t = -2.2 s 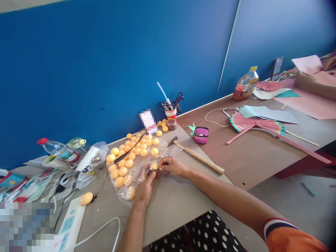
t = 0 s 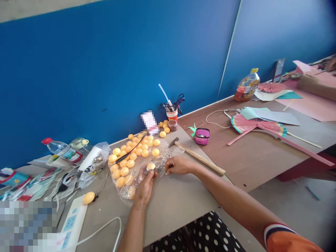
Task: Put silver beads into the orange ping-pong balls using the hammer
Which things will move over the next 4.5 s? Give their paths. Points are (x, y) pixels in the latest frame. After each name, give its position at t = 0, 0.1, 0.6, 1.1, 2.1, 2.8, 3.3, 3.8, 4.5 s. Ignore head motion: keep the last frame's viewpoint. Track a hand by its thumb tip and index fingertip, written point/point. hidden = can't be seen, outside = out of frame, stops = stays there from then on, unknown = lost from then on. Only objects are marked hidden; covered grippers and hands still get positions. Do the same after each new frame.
left hand: (153, 169)/(148, 164) (153, 169)/(149, 164) (152, 169)/(151, 163) (155, 170)/(152, 161) (157, 171)/(153, 162) (159, 172)/(153, 164) (155, 170)/(151, 162) (154, 169)/(150, 164) (151, 168)/(150, 164)
right hand: (170, 172)/(169, 173) (171, 174)/(169, 176) (167, 170)/(166, 169) (161, 169)/(161, 167) (159, 171)/(160, 172) (160, 171)/(160, 170) (170, 173)/(169, 173) (169, 165)/(166, 167) (170, 168)/(166, 168)

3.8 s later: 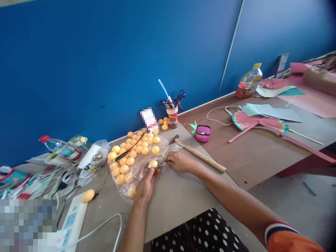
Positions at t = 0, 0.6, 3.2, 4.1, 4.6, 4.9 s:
right hand: (169, 163)/(166, 165) (170, 166)/(166, 166) (166, 163)/(164, 167) (163, 161)/(163, 159) (162, 162)/(162, 161) (164, 159)/(162, 158)

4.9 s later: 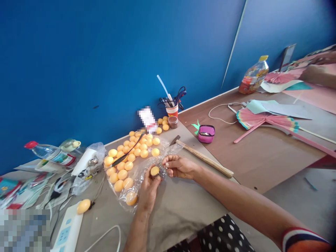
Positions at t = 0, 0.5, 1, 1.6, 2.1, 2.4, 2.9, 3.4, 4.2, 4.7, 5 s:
right hand: (165, 166)/(163, 164) (165, 168)/(164, 166) (159, 174)/(160, 170) (162, 171)/(159, 169) (164, 168)/(164, 165) (163, 171)/(163, 170) (163, 173)/(162, 173) (162, 174)/(161, 175) (163, 174)/(164, 171) (163, 174)/(164, 171) (165, 171)/(166, 170)

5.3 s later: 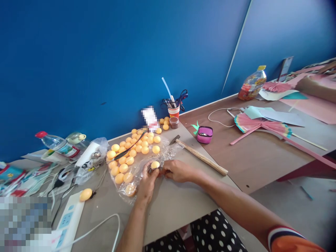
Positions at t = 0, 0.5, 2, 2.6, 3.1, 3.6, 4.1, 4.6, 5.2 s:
right hand: (168, 175)/(164, 177) (169, 174)/(168, 177) (164, 160)/(164, 160) (162, 167)/(161, 166) (160, 168)/(161, 168) (161, 169)/(162, 170) (163, 169)/(164, 167) (163, 170)/(163, 167) (172, 173)/(170, 174)

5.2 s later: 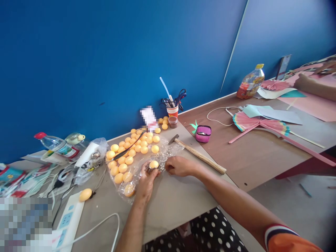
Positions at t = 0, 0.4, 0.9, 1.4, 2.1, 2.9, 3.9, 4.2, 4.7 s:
right hand: (171, 172)/(169, 173) (173, 171)/(170, 173) (166, 164)/(164, 163) (163, 165)/(162, 163) (160, 169)/(160, 170) (162, 169)/(161, 168) (174, 164)/(170, 165) (172, 165)/(170, 166) (170, 163)/(167, 165)

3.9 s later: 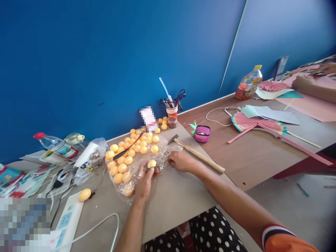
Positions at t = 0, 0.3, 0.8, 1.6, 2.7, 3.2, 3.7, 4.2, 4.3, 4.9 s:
left hand: (153, 167)/(150, 161) (153, 167)/(150, 161) (154, 167)/(151, 160) (158, 169)/(152, 161) (159, 169)/(154, 161) (159, 169)/(153, 161) (159, 169)/(153, 162) (160, 169)/(153, 162) (156, 167)/(151, 161) (154, 167)/(150, 161)
right hand: (173, 164)/(170, 164) (172, 165)/(169, 166) (170, 163)/(166, 165) (161, 166)/(160, 164) (160, 169)/(160, 168) (160, 170)/(160, 170) (163, 169)/(161, 168) (161, 169)/(161, 167) (162, 166)/(163, 166) (169, 162)/(165, 161)

